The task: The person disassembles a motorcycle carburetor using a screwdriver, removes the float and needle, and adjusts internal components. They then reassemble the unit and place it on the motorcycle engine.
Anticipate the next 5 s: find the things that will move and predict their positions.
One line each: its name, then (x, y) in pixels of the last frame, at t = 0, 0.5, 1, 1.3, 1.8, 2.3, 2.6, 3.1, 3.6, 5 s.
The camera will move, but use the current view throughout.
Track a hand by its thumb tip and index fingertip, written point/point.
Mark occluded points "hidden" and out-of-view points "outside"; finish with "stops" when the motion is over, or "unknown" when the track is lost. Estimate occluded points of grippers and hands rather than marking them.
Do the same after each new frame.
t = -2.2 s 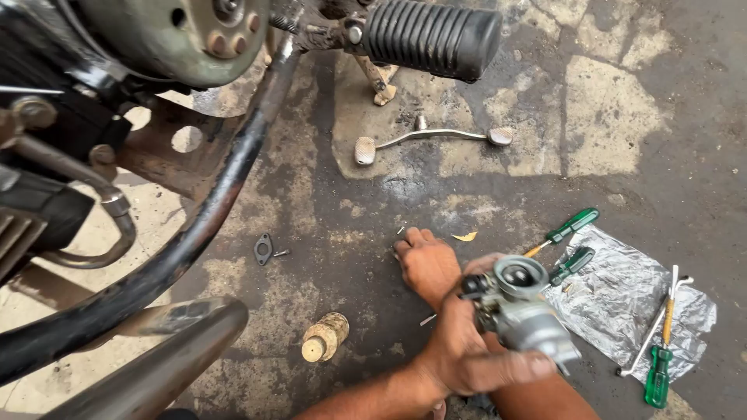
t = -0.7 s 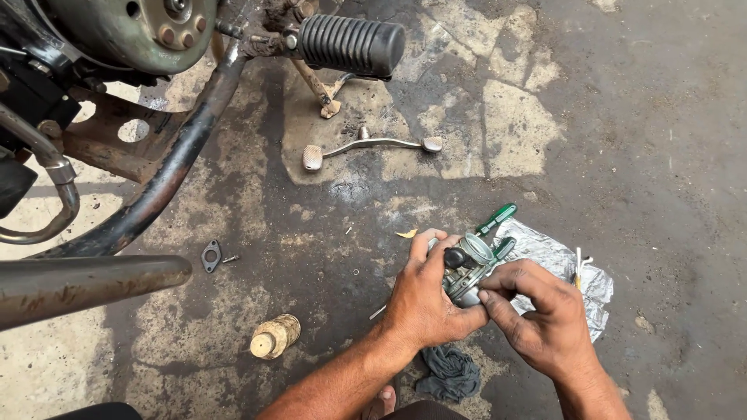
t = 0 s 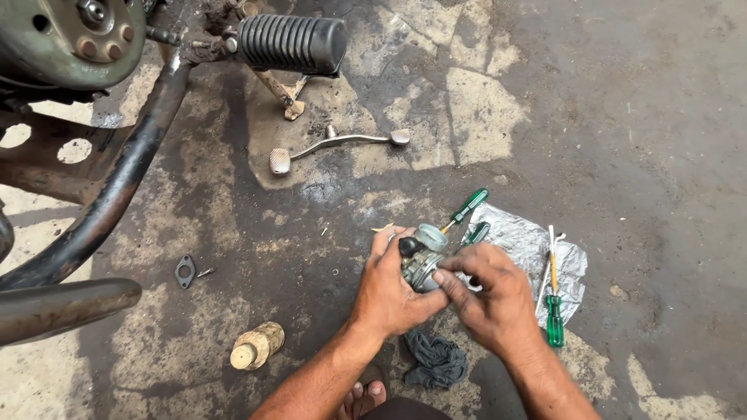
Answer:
silver motorcycle carburetor: (423, 259) (411, 239) (414, 235) (418, 237) (422, 242) (421, 244) (422, 246) (424, 249) (424, 248) (473, 311)
large flat screwdriver with green handle and yellow sleeve: (553, 287) (553, 287) (553, 287) (553, 287) (553, 287) (553, 287) (553, 287) (553, 287) (553, 287) (515, 244)
left hand: (443, 287)/(426, 235) (438, 266)/(410, 213) (438, 258)/(411, 210) (440, 263)/(415, 211) (443, 271)/(412, 214) (443, 273)/(414, 214) (441, 276)/(410, 218) (442, 278)/(411, 217) (443, 278)/(413, 220) (461, 341)/(494, 279)
right hand: (438, 278)/(445, 265) (426, 256)/(441, 246) (434, 253)/(447, 243) (438, 256)/(451, 247) (437, 265)/(446, 253) (441, 268)/(449, 253) (443, 271)/(448, 253) (443, 271)/(451, 256) (445, 270)/(451, 255) (515, 239)/(511, 229)

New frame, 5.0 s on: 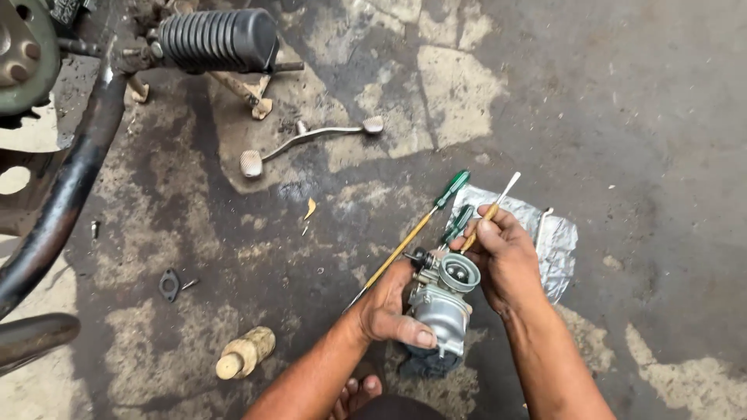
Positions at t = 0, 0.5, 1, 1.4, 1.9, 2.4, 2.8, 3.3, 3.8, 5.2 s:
silver motorcycle carburetor: (441, 303) (445, 334) (457, 373) (346, 302) (378, 340) (382, 322) (389, 288) (377, 256) (336, 235) (351, 240)
large flat screwdriver with green handle and yellow sleeve: (480, 228) (497, 236) (647, 215) (429, 287) (452, 325) (480, 304) (469, 236) (494, 208) (449, 265) (458, 291)
left hand: (428, 337)/(461, 266) (428, 374)/(465, 299) outside/(477, 337) (284, 333)/(383, 262) (329, 347)/(422, 305) (335, 336)/(420, 281) (360, 323)/(423, 243) (384, 290)/(387, 235) (367, 263)/(345, 212) (377, 274)/(339, 206)
right hand: (484, 219)/(480, 210) (513, 224)/(495, 229) (667, 213)/(649, 207) (496, 286)/(488, 263) (460, 329)/(468, 318) (504, 310)/(483, 265) (489, 249)/(483, 233) (510, 259)/(511, 223) (508, 317)/(492, 276) (507, 327)/(493, 302)

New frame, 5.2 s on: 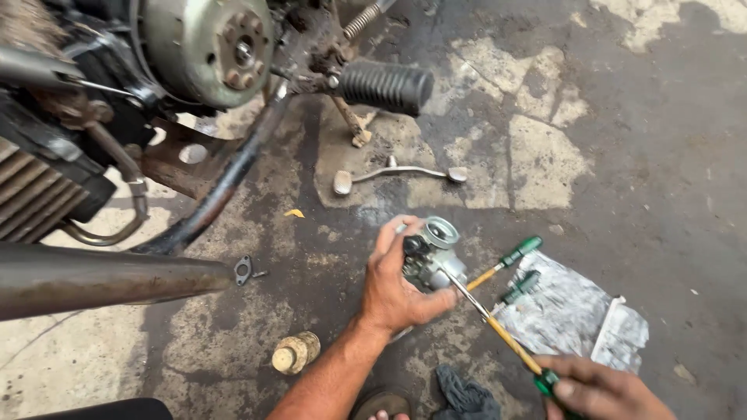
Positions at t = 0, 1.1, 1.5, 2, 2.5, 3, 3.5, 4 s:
silver motorcycle carburetor: (432, 255) (431, 260) (426, 261) (423, 262) (424, 262) (422, 265) (424, 258) (346, 216)
large flat screwdriver with green handle and yellow sleeve: (509, 339) (504, 344) (511, 334) (500, 339) (499, 344) (494, 345) (496, 336) (438, 291)
left hand: (449, 291)/(428, 225) (450, 296)/(422, 228) (449, 296)/(422, 228) (440, 295)/(416, 229) (445, 300)/(425, 234) (445, 301)/(422, 235) (444, 293)/(421, 225) (336, 217)/(353, 204)
right hand: (557, 386)/(544, 359) (558, 390)/(549, 361) (552, 383)/(552, 354) (545, 393)/(543, 360) (549, 388)/(543, 360) (539, 387)/(533, 351) (533, 392)/(527, 352) (438, 301)/(444, 293)

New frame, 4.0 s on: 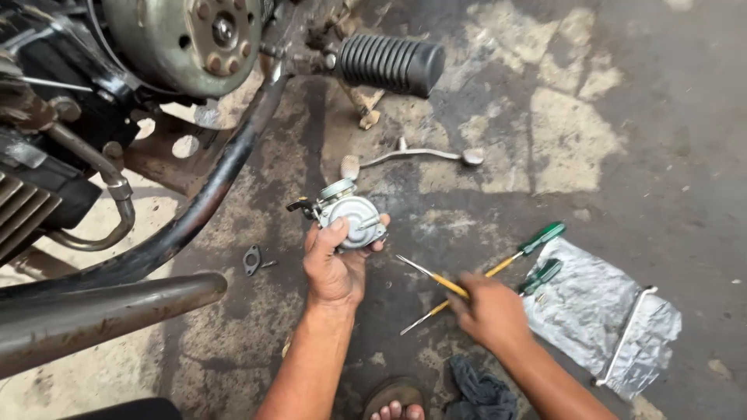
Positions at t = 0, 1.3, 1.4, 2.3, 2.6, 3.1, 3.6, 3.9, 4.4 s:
silver motorcycle carburetor: (348, 217) (427, 229) (440, 237) (467, 279) (472, 283) (481, 285) (505, 295) (555, 318) (520, 368)
large flat screwdriver with green handle and yellow sleeve: (452, 286) (515, 268) (515, 277) (534, 318) (541, 313) (548, 323) (576, 334) (642, 329) (537, 337)
left hand: (336, 222)/(355, 202) (418, 230)/(435, 218) (437, 247)/(453, 235) (463, 283)/(476, 270) (463, 289)/(488, 275) (470, 294)/(499, 284) (511, 352)/(515, 262) (518, 416)/(485, 253) outside/(557, 339)
right hand: (451, 297)/(458, 288) (482, 264)/(490, 250) (483, 273)/(492, 260) (505, 322)/(517, 314) (510, 325)/(521, 305) (509, 334)/(523, 317) (533, 334)/(547, 279) (605, 366)/(586, 274) (536, 414)/(513, 295)

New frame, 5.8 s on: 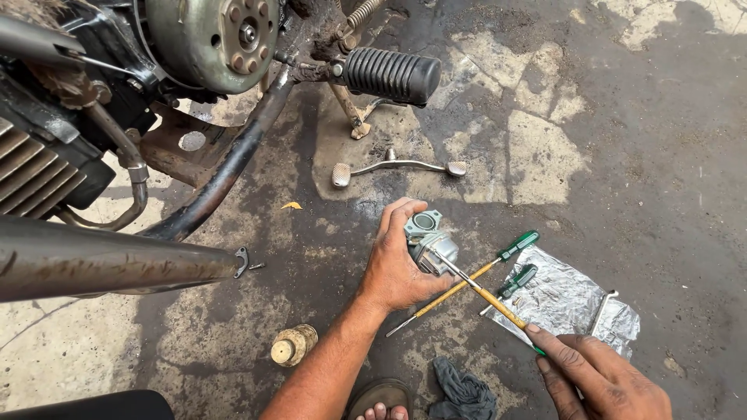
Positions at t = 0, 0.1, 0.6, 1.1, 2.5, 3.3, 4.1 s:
large flat screwdriver with green handle and yellow sleeve: (505, 312) (509, 313) (512, 328) (529, 316) (544, 331) (546, 322) (530, 309)
left hand: (454, 276)/(424, 204) (452, 278)/(423, 202) (473, 305)/(426, 209) (455, 279)/(425, 216) (461, 285)/(429, 207) (459, 281)/(418, 207) (426, 239)/(417, 209)
right hand: (544, 369)/(533, 335) (558, 370)/(543, 336) (560, 360)/(542, 345) (575, 374)/(553, 344) (590, 345)/(577, 353) (612, 360)/(597, 348) (586, 366)/(571, 334)

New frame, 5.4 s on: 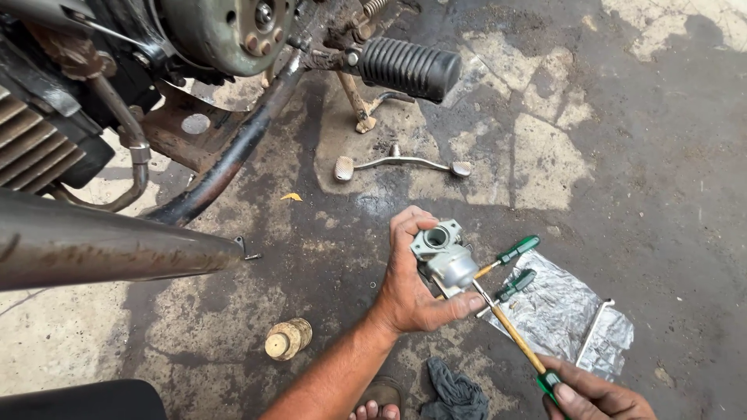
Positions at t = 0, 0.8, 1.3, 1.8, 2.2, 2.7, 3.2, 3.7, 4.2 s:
large flat screwdriver with green handle and yellow sleeve: (519, 341) (517, 336) (520, 339) (513, 342) (574, 334) (537, 338) (537, 331) (533, 352) (530, 356)
left hand: (472, 300)/(433, 226) (475, 302)/(428, 224) (482, 303)/(430, 224) (484, 305)/(433, 227) (486, 305)/(434, 235) (485, 295)/(430, 226) (483, 295)/(429, 226) (484, 308)/(439, 231) (489, 315)/(444, 234)
right hand: (566, 386)/(550, 364) (571, 388)/(558, 365) (554, 380)/(550, 356) (554, 382)/(542, 358) (609, 377)/(604, 352) (578, 353)/(591, 391) (576, 383)/(597, 368) (578, 360)/(564, 376) (581, 372)/(573, 382)

